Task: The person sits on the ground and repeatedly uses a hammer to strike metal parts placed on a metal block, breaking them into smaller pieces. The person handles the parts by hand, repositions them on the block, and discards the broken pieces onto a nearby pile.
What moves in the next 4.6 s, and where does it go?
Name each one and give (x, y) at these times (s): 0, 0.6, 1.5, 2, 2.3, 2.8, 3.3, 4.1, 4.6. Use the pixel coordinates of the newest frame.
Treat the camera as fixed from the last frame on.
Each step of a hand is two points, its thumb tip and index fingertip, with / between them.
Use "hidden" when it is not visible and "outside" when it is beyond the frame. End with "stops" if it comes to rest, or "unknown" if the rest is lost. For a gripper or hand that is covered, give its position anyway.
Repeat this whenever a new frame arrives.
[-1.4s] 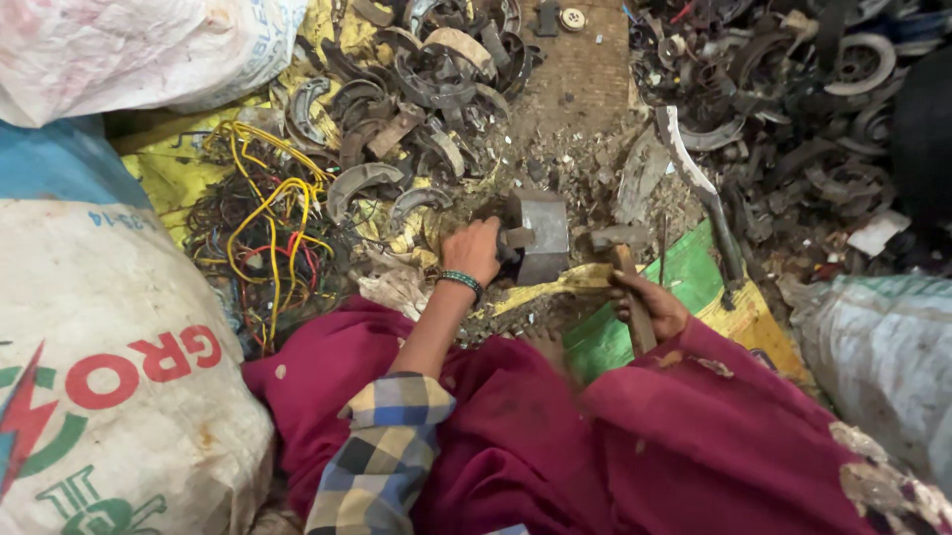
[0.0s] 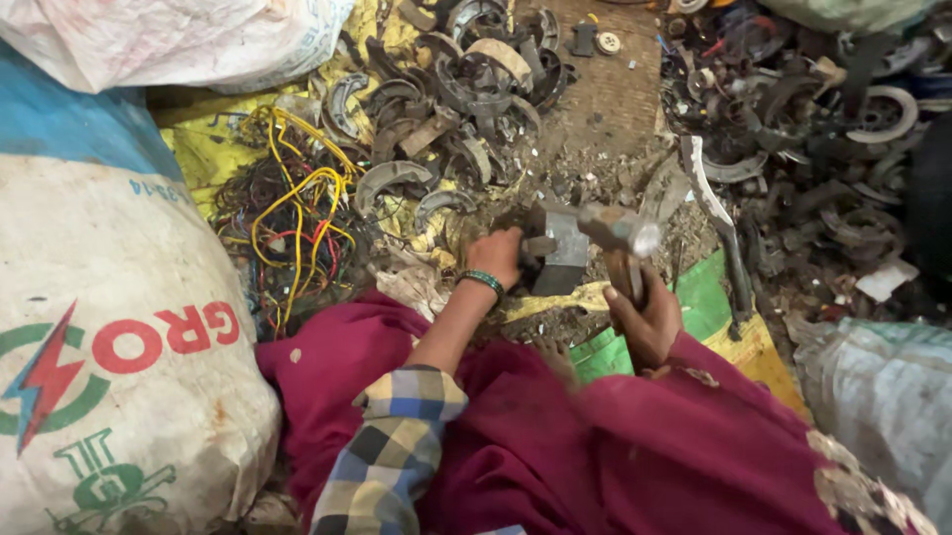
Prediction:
wooden-handled hammer: (625, 265) (636, 249) (890, 272) (784, 185) (864, 280) (887, 271) (706, 216) (884, 264) (734, 234)
left hand: (512, 258)/(515, 240) (511, 244)/(515, 233) (522, 230)/(524, 229) (524, 235)/(525, 227) (525, 236)/(527, 231) (520, 241)/(522, 228) stops
right hand: (610, 289)/(623, 259) (625, 277)/(636, 264) (896, 283)/(898, 246) (739, 227)/(742, 224) (767, 288)/(756, 260) (889, 253)/(871, 246) (693, 246)/(706, 240) (879, 250)/(857, 229) (694, 264)/(692, 247)

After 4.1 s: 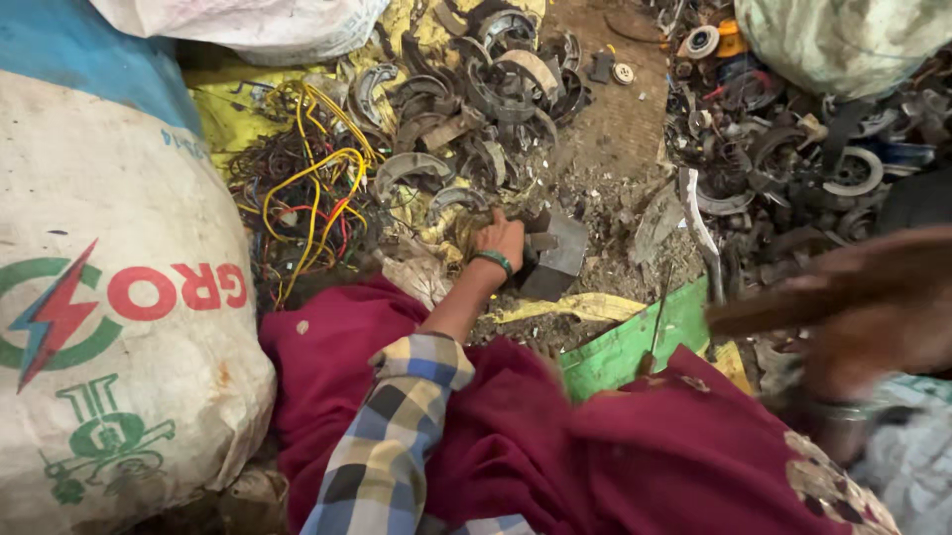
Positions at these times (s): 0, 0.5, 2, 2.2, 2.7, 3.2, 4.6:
wooden-handled hammer: (855, 294) (717, 262) (845, 299) (599, 271) (851, 306) (818, 254) (808, 245)
right hand: (853, 281)/(833, 261) (678, 287)/(677, 271) (873, 332)/(847, 289) (610, 288)/(626, 275) (856, 326)/(831, 282) (771, 279)/(756, 282) (779, 298)/(790, 275)

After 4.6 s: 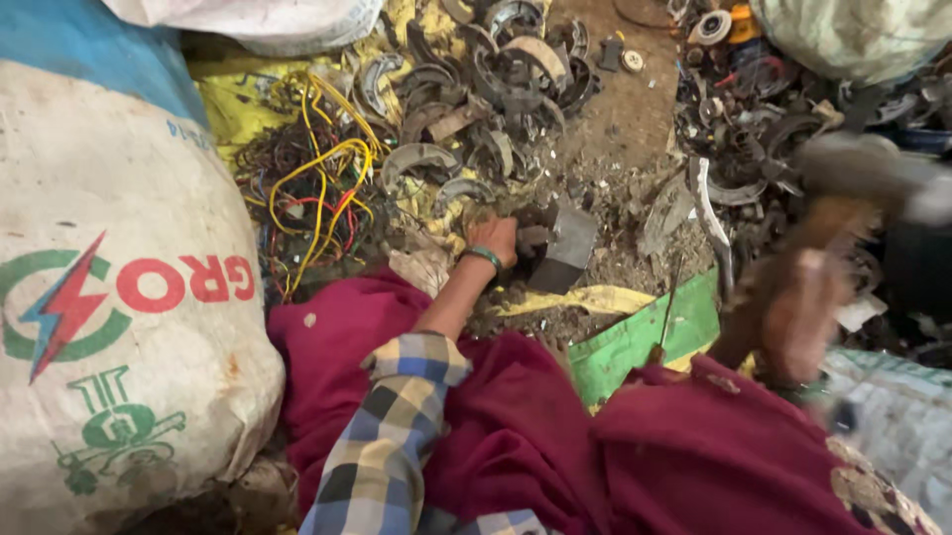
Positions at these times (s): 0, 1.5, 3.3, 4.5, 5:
wooden-handled hammer: (826, 230) (835, 268) (644, 303) stops
black cloth rag: (522, 256) (515, 262) (480, 246) (447, 234) (458, 226)
curved brake shoe with brown lining: (533, 235) (522, 257) (497, 232) hidden hidden
left hand: (509, 251)/(511, 230) (508, 275)/(507, 240) (489, 267)/(468, 229) (448, 251)/(447, 218) (464, 252)/(447, 219)
right hand: (794, 286)/(805, 262) (808, 311)/(782, 265) (809, 153)/(849, 95) unknown

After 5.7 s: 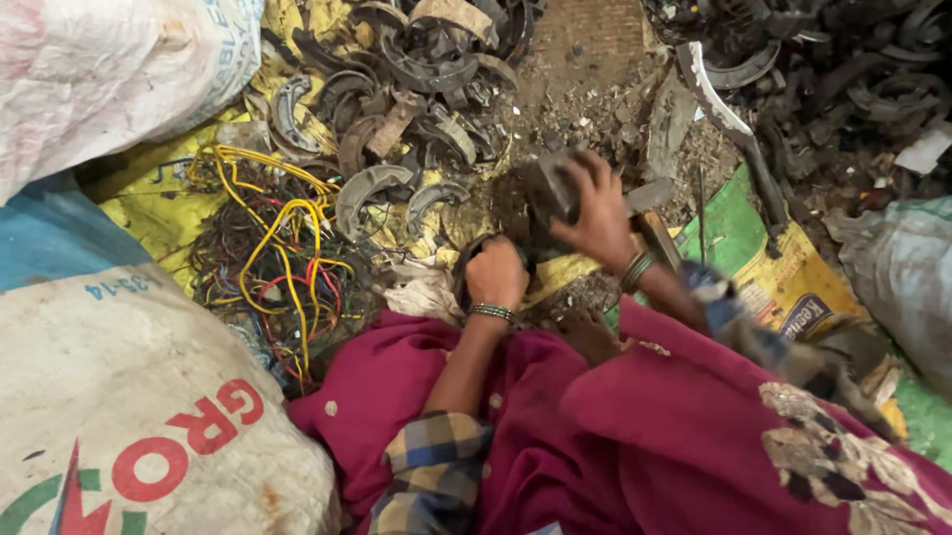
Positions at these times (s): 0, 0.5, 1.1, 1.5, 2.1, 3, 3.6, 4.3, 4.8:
grey metal block: (553, 187) (546, 176) (563, 196) (552, 192) (568, 190) (576, 195) stops
black cloth rag: (473, 270) (492, 256) (477, 261) (477, 266) (478, 260) (542, 305) (543, 298) (550, 286) (572, 256)
curved grey brake shoe: (433, 195) (433, 195) (433, 195) (433, 195) (433, 195) (433, 195) (429, 202) (455, 212) (518, 236)
left hand: (511, 260)/(506, 255) (530, 222)/(525, 226) (483, 262)/(463, 242) (480, 274)/(458, 258) (482, 266)/(461, 248) (457, 243)/(442, 246) (421, 216)/(401, 212) (462, 219)/(433, 207) (525, 266)/(518, 259)
right hand: (551, 221)/(562, 154) (544, 198)/(531, 131) (555, 238)/(567, 166) (551, 230)/(543, 165) (548, 215)/(559, 147) (556, 334)/(540, 285) (553, 327)/(559, 270) (557, 312)/(558, 256) (558, 300)/(596, 246)

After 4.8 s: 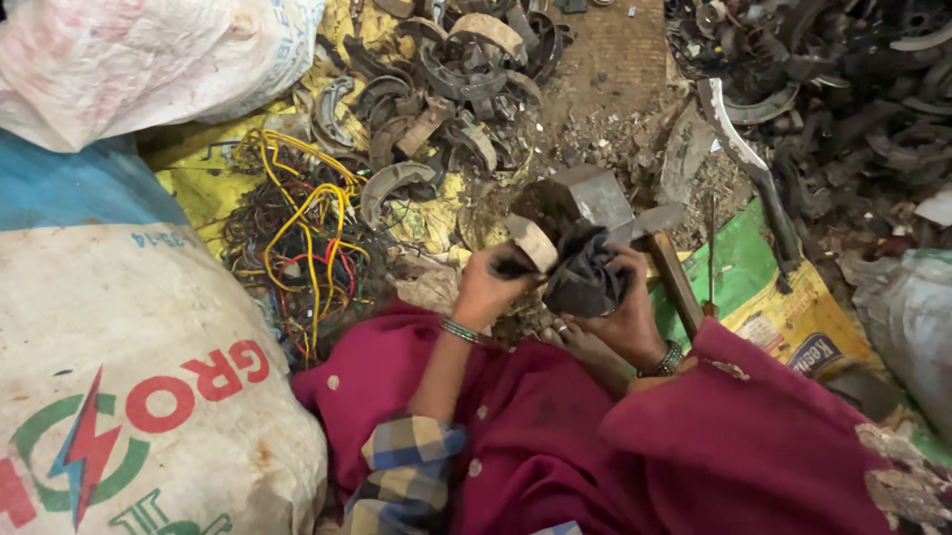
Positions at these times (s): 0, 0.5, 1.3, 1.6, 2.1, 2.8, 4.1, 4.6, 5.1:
wooden-handled hammer: (669, 267) (669, 267) (669, 267) (669, 267) (669, 267) (669, 267) (692, 233) (637, 222) (755, 233)
black cloth rag: (583, 273) (591, 286) (608, 259) (604, 249) (552, 274) (546, 242) (542, 216) (549, 214) (553, 209)
curved grey brake shoe: (531, 244) (559, 253) (632, 239) (634, 225) (579, 257) (561, 217) (567, 218) stops
left hand: (537, 279)/(530, 272) (557, 296)/(557, 279) (605, 330)/(603, 306) (619, 337)/(583, 273) (574, 295)/(542, 239) (554, 256)/(532, 217) (559, 252)/(538, 215) (560, 242)/(544, 209) (568, 240)/(552, 212)
right hand: (566, 316)/(608, 264) (589, 329)/(611, 249) (594, 278)/(640, 235) (592, 266)/(634, 227) (574, 309)/(578, 258) (638, 311)/(646, 279) (657, 282)/(682, 255) (628, 267)/(653, 230) (714, 250)/(738, 216)

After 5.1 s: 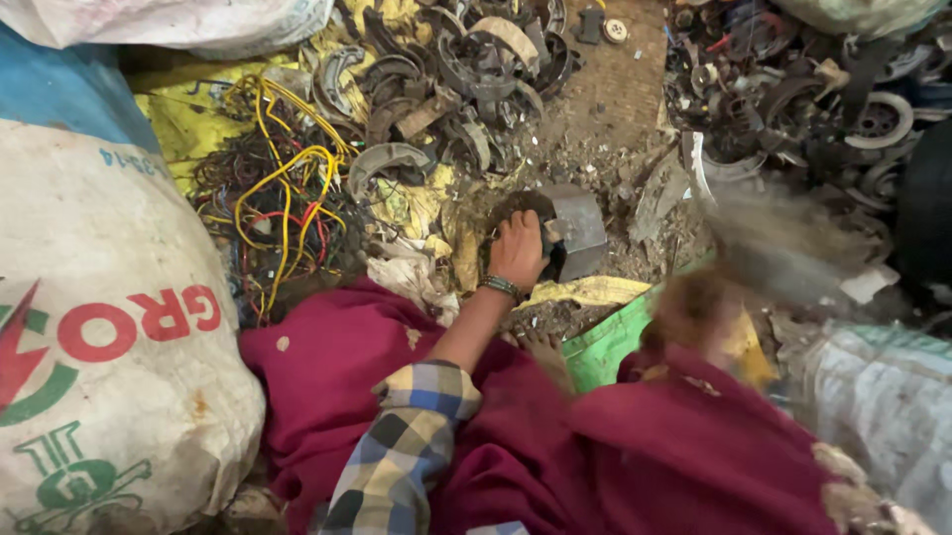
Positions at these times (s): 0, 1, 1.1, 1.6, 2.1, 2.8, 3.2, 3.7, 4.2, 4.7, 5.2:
wooden-handled hammer: (729, 267) (741, 213) (880, 258) (667, 232) (732, 256) (797, 272) (829, 223) (630, 246) (906, 283) (745, 230) (602, 247)
right hand: (674, 287)/(701, 261) (685, 270)/(711, 248) (767, 258)/(788, 249) (641, 279)/(654, 269) (670, 278)/(700, 250) (685, 282)/(711, 256) (738, 275)/(750, 264) (619, 286)/(635, 268) (855, 283)/(861, 259) (693, 278)/(704, 269) (639, 286)/(647, 292)

